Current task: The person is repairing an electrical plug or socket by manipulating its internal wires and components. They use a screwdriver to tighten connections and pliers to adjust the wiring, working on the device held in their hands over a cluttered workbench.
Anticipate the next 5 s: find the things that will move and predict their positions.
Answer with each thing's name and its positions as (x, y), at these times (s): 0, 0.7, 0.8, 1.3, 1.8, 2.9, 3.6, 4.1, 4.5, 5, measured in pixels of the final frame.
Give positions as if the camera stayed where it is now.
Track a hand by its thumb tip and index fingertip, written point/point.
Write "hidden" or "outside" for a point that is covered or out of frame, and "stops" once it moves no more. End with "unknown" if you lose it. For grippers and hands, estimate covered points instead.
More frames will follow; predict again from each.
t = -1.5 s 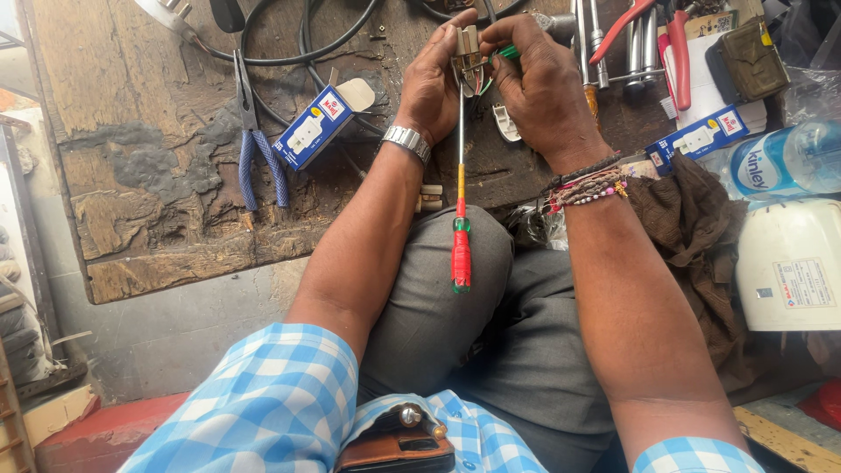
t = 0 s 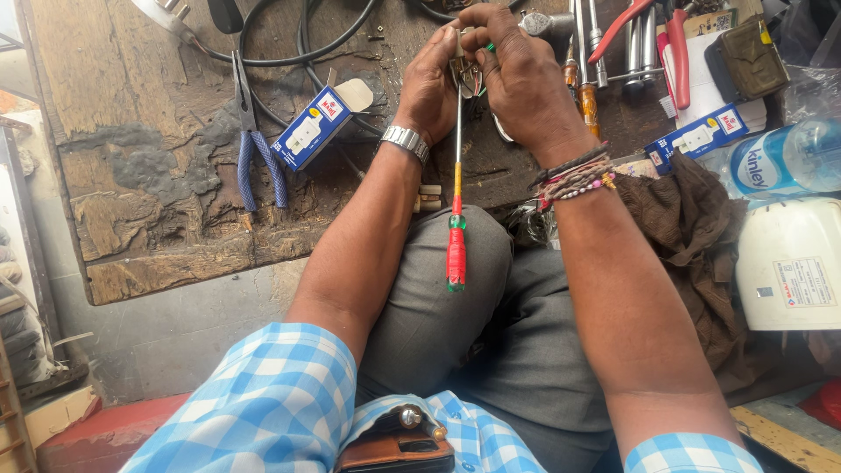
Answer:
small green screwdriver: (490, 49) (495, 50) (491, 52) (493, 54) (486, 53) (490, 41) (520, 39) (509, 52) stops
right hand: (475, 47)/(465, 11) (474, 50)/(468, 17) (474, 48)/(465, 12) (477, 55)/(468, 30) (469, 52)/(463, 28) (478, 63)/(453, 29) (503, 30)/outside (496, 53)/(495, 26) (491, 54)/(493, 29) (491, 48)/(488, 22)

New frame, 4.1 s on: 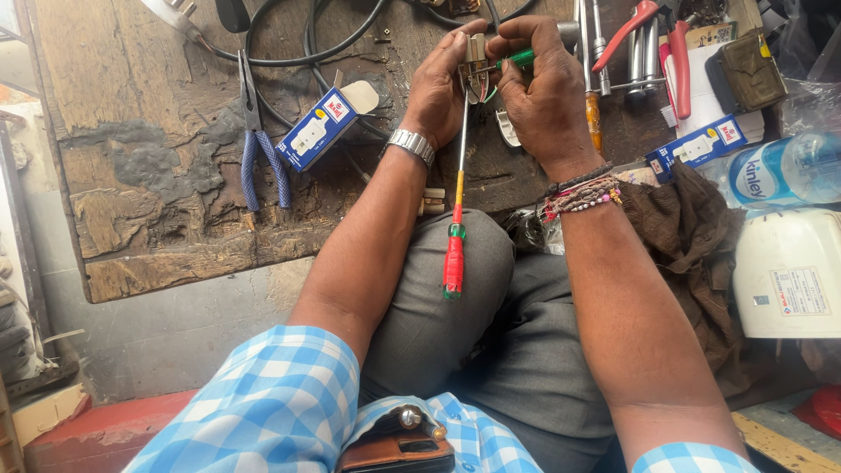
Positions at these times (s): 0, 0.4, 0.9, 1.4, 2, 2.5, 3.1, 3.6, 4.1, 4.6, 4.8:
small green screwdriver: (516, 59) (514, 62) (515, 56) (495, 58) (495, 61) (492, 82) (489, 94) (486, 98) (485, 100) (491, 99) (498, 98)
right hand: (503, 59)/(504, 32) (498, 60)/(501, 36) (498, 54)/(496, 29) (480, 58)/(480, 27) (480, 61)/(480, 35) (483, 88)/(488, 64) (491, 105)/(499, 84) (487, 110)/(497, 82) (483, 112)/(500, 108) (495, 95)/(493, 122) (499, 100)/(505, 104)

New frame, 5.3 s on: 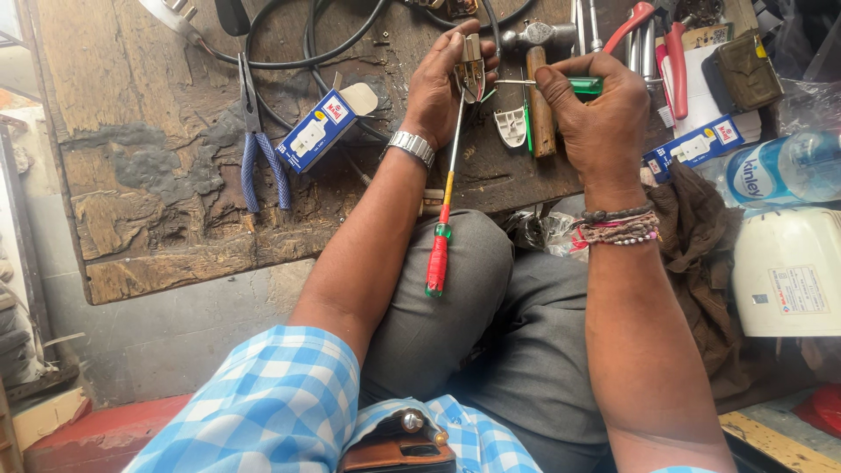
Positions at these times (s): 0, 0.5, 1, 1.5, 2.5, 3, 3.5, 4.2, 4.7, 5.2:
small green screwdriver: (568, 85) (488, 130) (455, 133) (509, 114) (505, 113) (521, 95) (511, 87) (507, 86) (507, 111) (504, 80)
long red-handled screwdriver: (445, 210) (443, 209) (438, 208) (498, 206) (636, 98) stops
left hand: (455, 36)/(476, 21) (453, 33)/(474, 20) (446, 37)/(470, 24) (449, 33)/(470, 20) (476, 69)/(467, 18) (467, 47)/(470, 24) stops
right hand: (539, 73)/(551, 74) (462, 130)/(479, 140) (436, 152)/(433, 139) (482, 118)/(478, 106) (484, 118)/(490, 127) (490, 95)/(489, 98) (477, 89)/(480, 89) (473, 88)/(477, 86) (482, 90)/(482, 87) (475, 84)/(477, 77)

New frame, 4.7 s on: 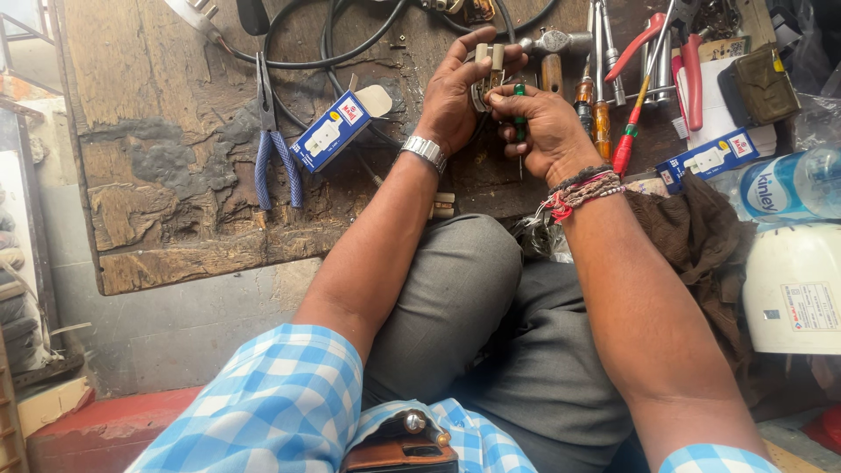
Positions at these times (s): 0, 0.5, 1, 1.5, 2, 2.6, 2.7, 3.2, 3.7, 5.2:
small green screwdriver: (520, 118) (519, 88) (585, 85) (543, 90) (540, 106) stops
red-handled pliers: (673, 49) (673, 49) (673, 49) (673, 49) (673, 49) (687, 46) (689, 49) (727, 58) (670, 69) (622, 80)
left hand: (484, 61)/(491, 30) (482, 58)/(488, 26) (486, 67)/(485, 27) (504, 71)/(514, 38) (505, 104)/(498, 101) (506, 100)/(499, 98) (504, 99)/(497, 97) (507, 97)/(501, 98) (506, 97)/(501, 98) (517, 118)/(515, 112)
right hand: (496, 97)/(496, 94) (490, 91)/(492, 84) (573, 91)/(587, 55) (537, 103)/(540, 69) (549, 101)/(554, 80) (629, 68)/(660, 36) (647, 65)/(664, 48) (767, 16)/(753, 50) (675, 61)/(661, 59) (623, 99)/(637, 63)

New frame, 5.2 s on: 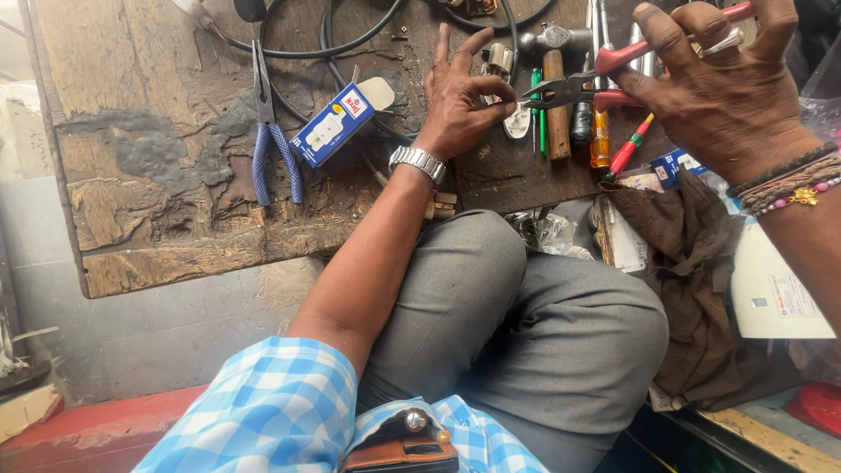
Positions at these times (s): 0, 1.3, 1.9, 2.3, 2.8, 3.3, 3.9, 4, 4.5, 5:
beige open connector socket on black cord: (495, 68) (499, 69) (463, 52) (465, 57) (466, 55) (470, 56) (439, 36) (434, 32) (406, 13) (412, 11)
red-handled pliers: (618, 76) (566, 123) (634, 94) (624, 94) stops
white plastic socket cover: (516, 121) (516, 121) (516, 121) (511, 122) (507, 156) stops
blue carton with open flap: (334, 125) (334, 125) (334, 125) (334, 125) (334, 125) (334, 125) (326, 119) (333, 121) (317, 113) (317, 113)
left hand: (513, 113)/(511, 107) (509, 104)/(505, 102) (475, 70)/(472, 68) (478, 75)/(474, 70) (479, 74)/(476, 71) (478, 74)/(474, 71) (426, 10)/(425, 16) (442, 16)/(436, 20) (408, 15)/(401, 17) (425, 27)/(423, 26)
right hand: (618, 94)/(633, 59) (554, 174)/(554, 148) (554, 97)/(558, 88) (513, 107)/(524, 97) (537, 102)/(537, 95) (514, 90)/(503, 94) (545, 82)/(538, 75) (539, 85)/(534, 76) (461, 74)/(450, 55) (451, 64)/(455, 63)

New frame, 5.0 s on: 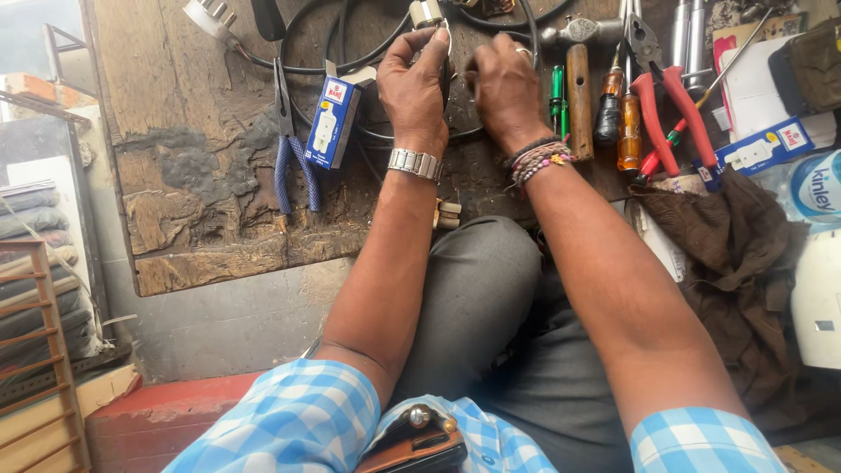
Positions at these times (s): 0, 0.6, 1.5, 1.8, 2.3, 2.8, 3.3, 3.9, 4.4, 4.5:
beige open connector socket on black cord: (427, 18) (498, 48) (500, 46) (500, 44) (502, 45) (505, 47) (503, 50) (509, 49) stops
red-handled pliers: (660, 87) (660, 87) (660, 87) (660, 87) (660, 87) (660, 87) (660, 87) (656, 96) (684, 62) (678, 45)
left hand: (441, 34)/(438, 32) (504, 88)/(501, 80) (507, 86)/(508, 73) (508, 85)/(508, 74) (510, 86)/(510, 76) stops
right hand: (471, 68)/(475, 66) (535, 83)/(533, 77) (515, 81)/(517, 74) (516, 77)/(527, 66) (513, 79)/(515, 71) (513, 82)/(514, 78) (563, 74)/(558, 62) (637, 134)/(687, 82) (667, 63)/(687, 59) (641, 71)/(655, 71)

